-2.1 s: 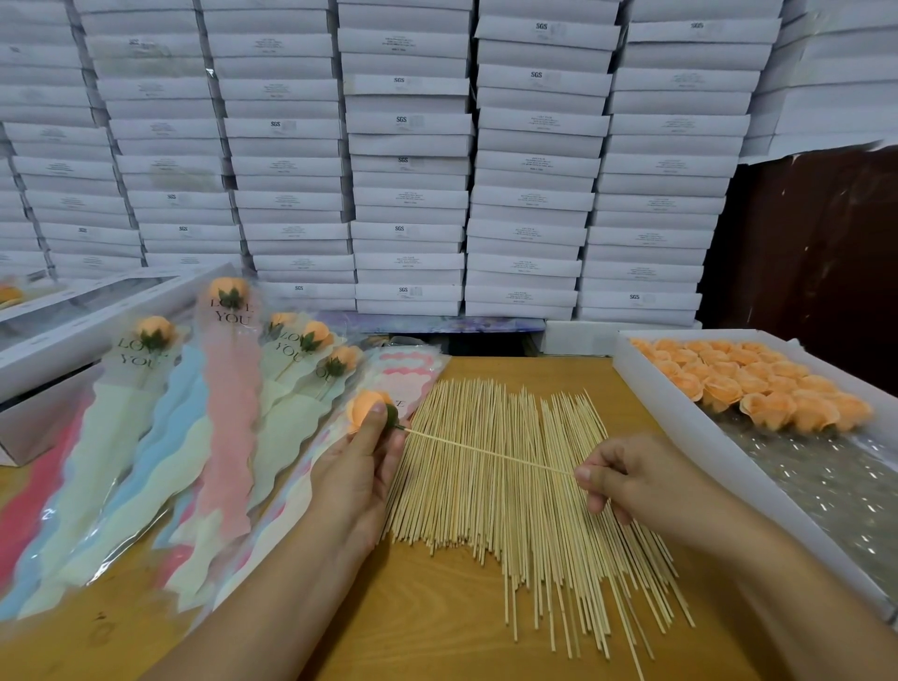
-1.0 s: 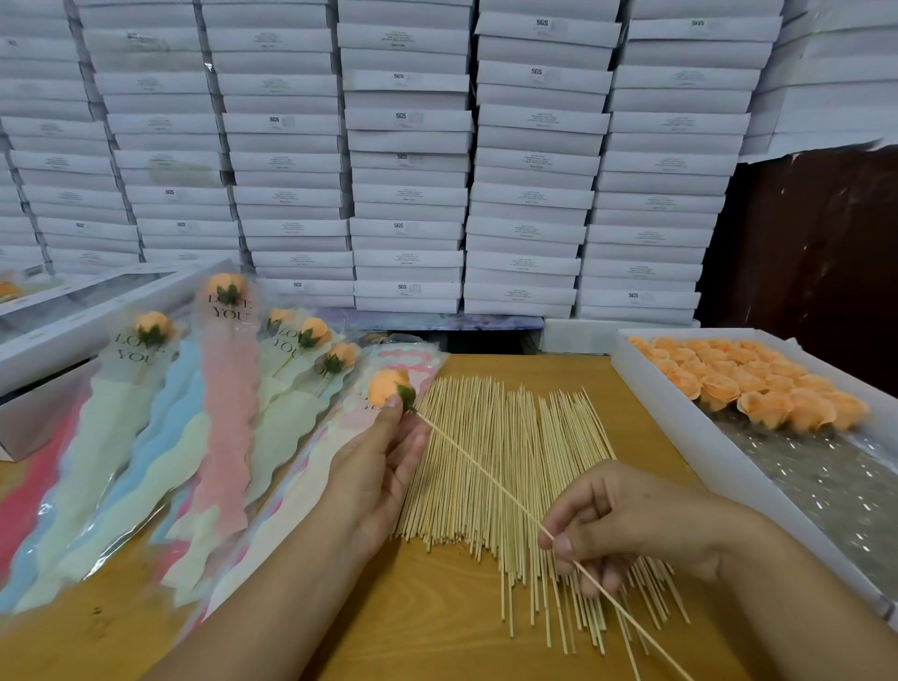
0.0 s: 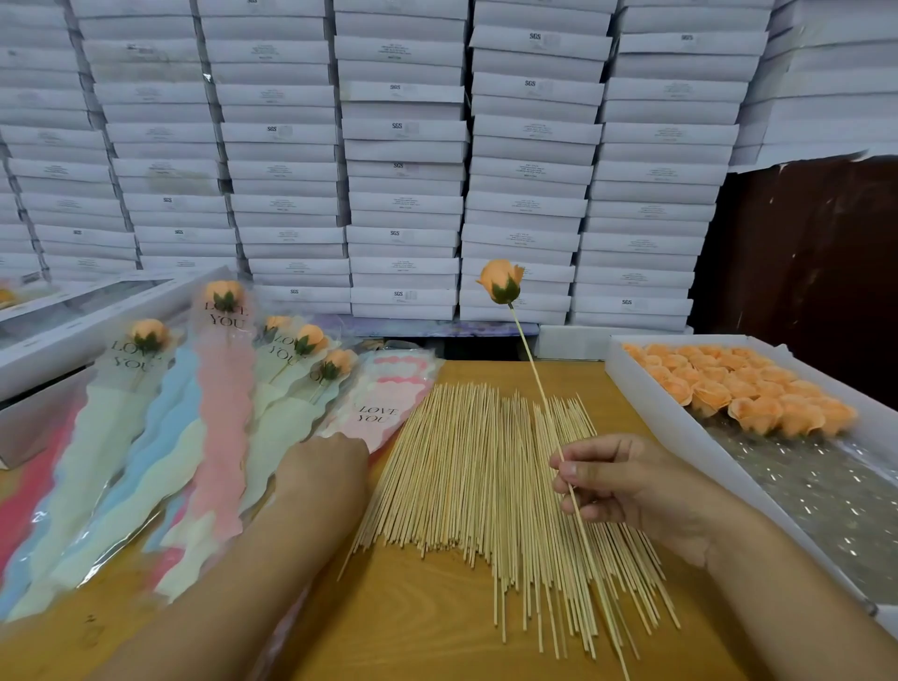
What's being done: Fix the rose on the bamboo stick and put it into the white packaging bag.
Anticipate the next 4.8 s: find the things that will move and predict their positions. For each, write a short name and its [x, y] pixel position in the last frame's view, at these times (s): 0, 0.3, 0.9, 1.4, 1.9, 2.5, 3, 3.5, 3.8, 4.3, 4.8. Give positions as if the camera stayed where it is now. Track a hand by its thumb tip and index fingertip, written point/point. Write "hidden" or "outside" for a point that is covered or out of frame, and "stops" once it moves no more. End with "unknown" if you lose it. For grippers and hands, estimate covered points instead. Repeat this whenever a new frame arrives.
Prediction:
orange rose head: [501, 281] [504, 279] [507, 279] [519, 273] [523, 275] [533, 290] [496, 289] [514, 286] [520, 283] [539, 271] [620, 168]
bamboo stick: [563, 463] [564, 462] [567, 462] [573, 458] [575, 460] [578, 463] [559, 471] [560, 473] [564, 469] [571, 460] [580, 358]
white LOVE YOU packaging bag: [358, 424] [363, 423] [458, 459] [442, 565] [434, 567] [525, 613] [509, 612] [497, 623] [489, 627] [485, 633] [482, 633]
left hand: [341, 455]/[345, 454] [334, 449]/[343, 457] [404, 500]/[407, 498] [480, 491]/[437, 462] [472, 499]/[440, 453] [509, 568]/[527, 539] [480, 455]/[489, 461] [493, 466]/[507, 476] [505, 482]/[495, 468] [523, 506]/[501, 462] [520, 507]/[500, 463]
right hand: [559, 480]/[545, 471] [555, 479]/[543, 466] [560, 474]/[548, 463] [566, 470]/[554, 459] [569, 468]/[555, 456] [565, 461]/[559, 451] [551, 480]/[534, 466] [550, 471]/[536, 466] [554, 464]/[540, 459] [560, 445]/[549, 439] [574, 331]/[574, 326]

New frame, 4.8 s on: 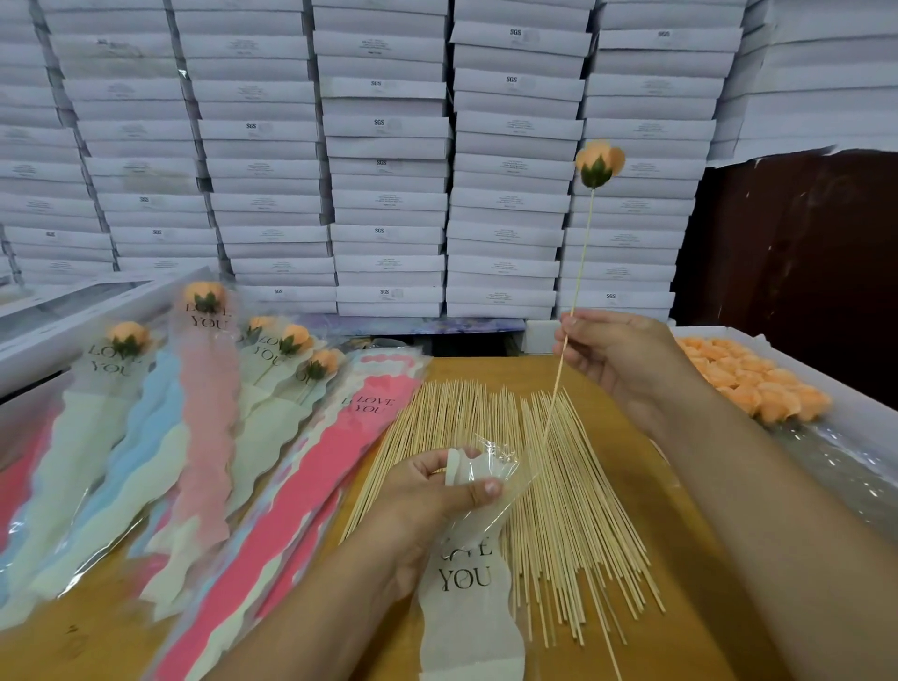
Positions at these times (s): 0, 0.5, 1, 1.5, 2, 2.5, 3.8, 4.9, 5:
orange rose head: [599, 163] [537, 193] [541, 195] [524, 228] [503, 230] [523, 232] [509, 317] [483, 375] [487, 376]
bamboo stick: [564, 351] [537, 379] [520, 384] [505, 410] [496, 418] [512, 420] [501, 507] [492, 561] [493, 564]
white LOVE YOU packaging bag: [471, 625] [471, 624] [480, 622] [491, 626] [484, 626] [490, 633] [488, 633] stops
left hand: [508, 500]/[488, 457] [501, 492]/[484, 464] [489, 472]/[482, 460] [502, 489]/[489, 468] [498, 488]/[487, 466] [505, 503]/[496, 469] [509, 498]/[467, 475] [498, 484]/[485, 463] [503, 489]/[488, 467]
right hand: [559, 325]/[558, 320] [527, 358]/[527, 355] [512, 369]/[510, 365] [495, 392]/[493, 393] [482, 412]/[481, 409] [509, 339]/[504, 344] [503, 375]/[494, 387] [471, 415]/[470, 429] [484, 394]/[488, 401]

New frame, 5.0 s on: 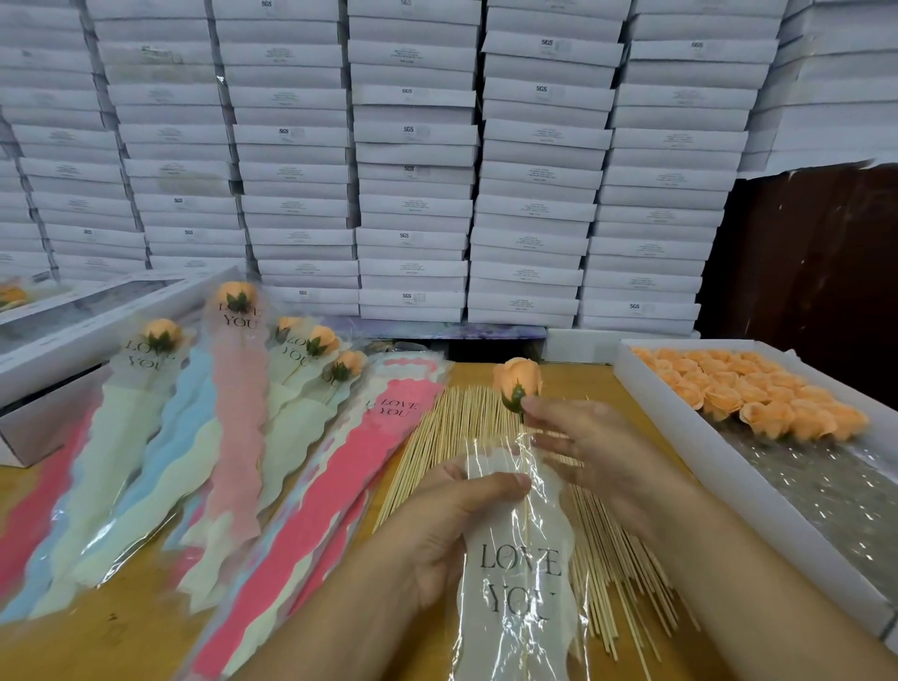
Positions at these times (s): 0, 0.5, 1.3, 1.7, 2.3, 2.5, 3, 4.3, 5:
orange rose head: [519, 383] [523, 408] [508, 446] [512, 489] [498, 511] [492, 498] [476, 483] [534, 350] [490, 308]
bamboo stick: [523, 573] [527, 596] [515, 618] [513, 645] [510, 657] [518, 648] [516, 644] [551, 517] [512, 474]
white LOVE YOU packaging bag: [516, 637] [517, 639] [512, 641] [508, 643] [506, 640] [517, 627] [523, 616] [543, 522] [510, 481]
left hand: [537, 497]/[519, 475] [545, 508]/[517, 479] [520, 463]/[514, 454] [519, 468]/[504, 451] [517, 479]/[503, 452] [501, 457]/[498, 451] [466, 427]/[473, 437] [561, 530]/[559, 516] [522, 500]/[520, 484]
right hand: [517, 401]/[519, 409] [525, 390]/[518, 380] [511, 411]/[495, 418] [515, 391]/[492, 416] [532, 377]/[508, 396] [530, 430]/[525, 431] [491, 563]/[483, 549] [536, 463]/[530, 466] [575, 420]/[545, 441]

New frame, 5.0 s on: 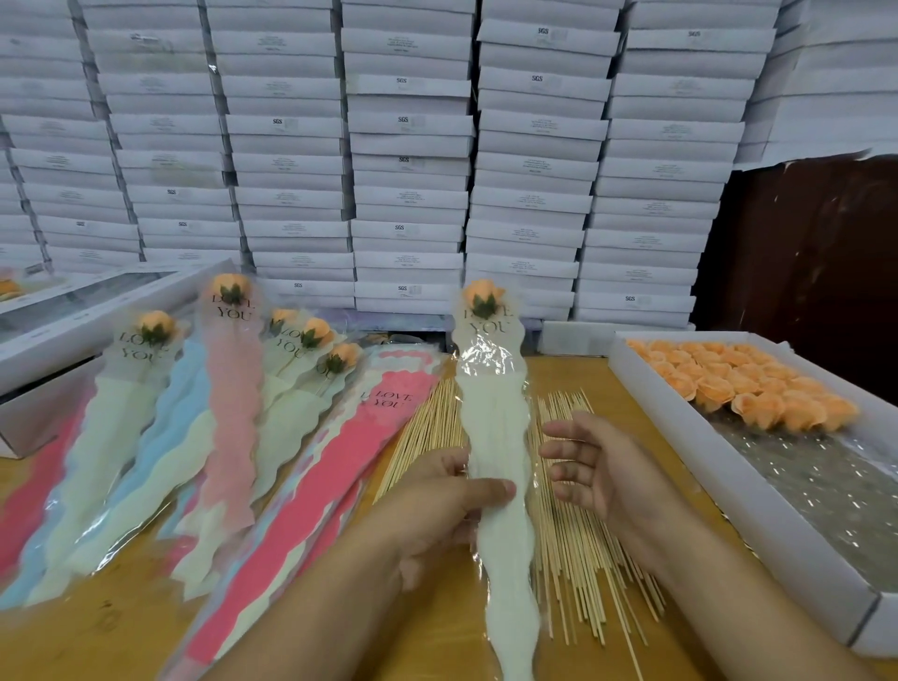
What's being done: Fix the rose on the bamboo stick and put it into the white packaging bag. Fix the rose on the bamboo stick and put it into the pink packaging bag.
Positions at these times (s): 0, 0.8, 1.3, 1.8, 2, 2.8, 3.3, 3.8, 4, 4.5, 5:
orange rose head: [483, 299] [290, 256] [282, 302] stops
white LOVE YOU packaging bag: [501, 470] [270, 385] [254, 416] stops
orange rose head: hidden hidden hidden hidden hidden hidden hidden hidden hidden [607, 439] [514, 470]
left hand: [513, 489]/[511, 474] [278, 391]/[274, 387] [260, 423]/[224, 382] [365, 393]/[355, 369] [484, 434]/[468, 407] [526, 500]/[508, 453] unknown
right hand: [567, 411]/[537, 431] [550, 436]/[528, 445] [549, 439]/[528, 445] [547, 440]/[529, 445] [549, 438]/[531, 444] [602, 415]/[585, 406] unknown

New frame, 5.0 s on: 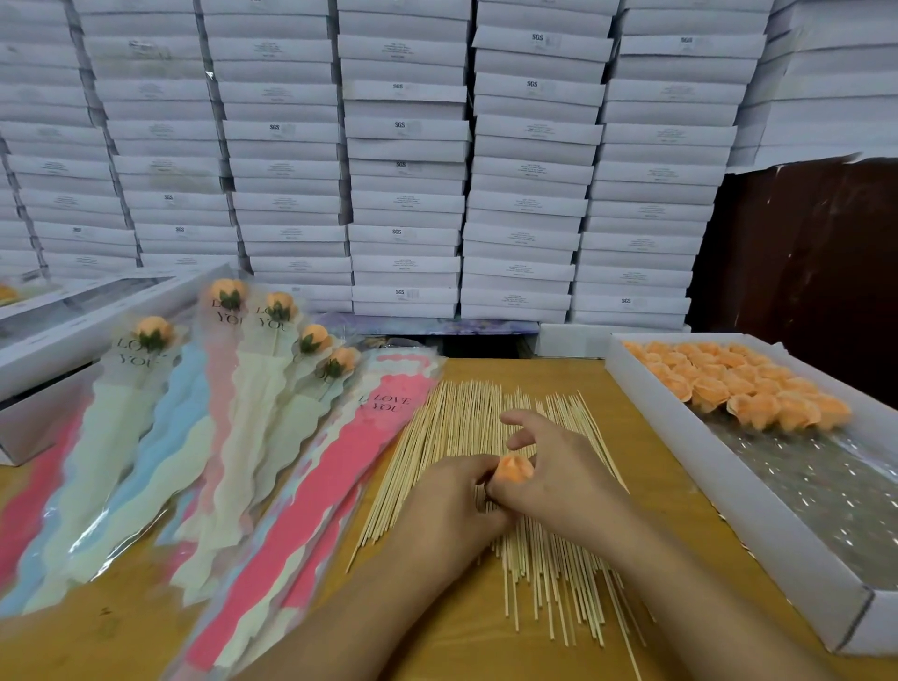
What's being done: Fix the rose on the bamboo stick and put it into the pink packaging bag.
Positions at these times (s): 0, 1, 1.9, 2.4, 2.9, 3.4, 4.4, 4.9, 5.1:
orange rose head: [512, 472] [452, 437] [399, 407] [393, 407] [397, 408] [397, 410] stops
bamboo stick: hidden hidden [586, 463] [582, 476] stops
left hand: [509, 504]/[515, 474] [472, 444]/[469, 453] [415, 405]/[428, 415] [408, 402]/[419, 410] [413, 405]/[427, 417] [415, 408]/[427, 416] stops
right hand: [485, 476]/[492, 402] [554, 488]/[589, 491] [600, 468]/[588, 465] [593, 481]/[585, 482] [585, 483]/[579, 486] [562, 482]/[571, 483] [554, 472]/[564, 486] [560, 464]/[574, 495] [560, 469]/[574, 507]

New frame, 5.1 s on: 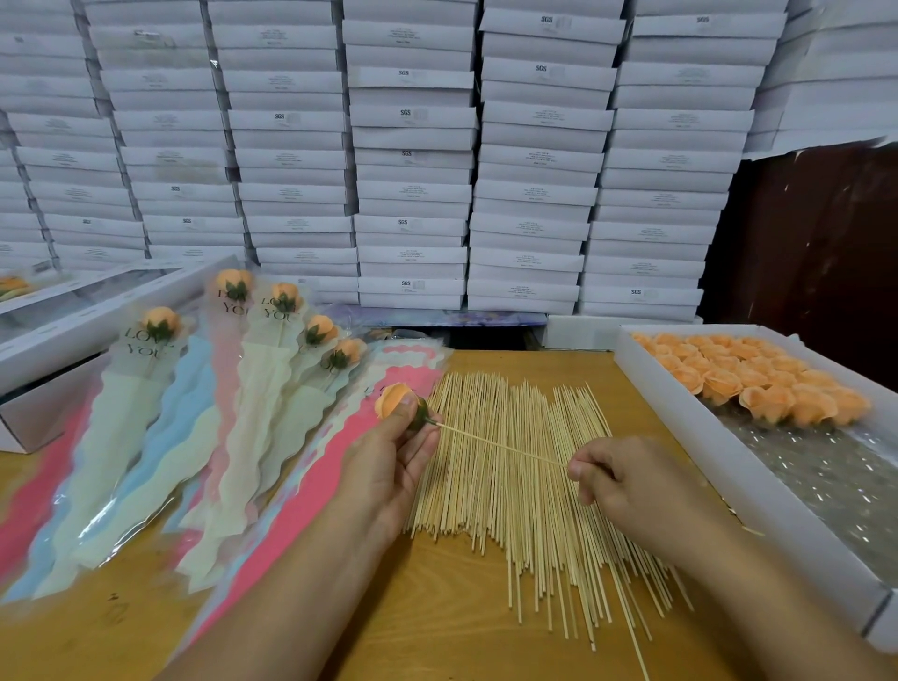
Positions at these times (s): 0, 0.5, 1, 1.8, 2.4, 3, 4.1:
orange rose head: [400, 406] [428, 404] [513, 319] [562, 295] [563, 292] [557, 300] [508, 330]
bamboo stick: [586, 472] [560, 546] [566, 488] [576, 477] [577, 475] [578, 482] [561, 502]
pink LOVE YOU packaging bag: [321, 477] [321, 477] [321, 477] [326, 482] [330, 484] [353, 513] [517, 586]
left hand: [419, 404]/[429, 412] [439, 400]/[456, 411] [463, 432]/[459, 423] [372, 445]/[335, 430] [367, 441]/[333, 441] [380, 435]/[380, 424] [501, 447]/[510, 455]
right hand: [566, 461]/[580, 500] [545, 557]/[546, 561] [557, 492]/[540, 482] [568, 471]/[551, 453] [568, 470]/[553, 453] [568, 468]/[553, 453] [550, 500]/[534, 489]

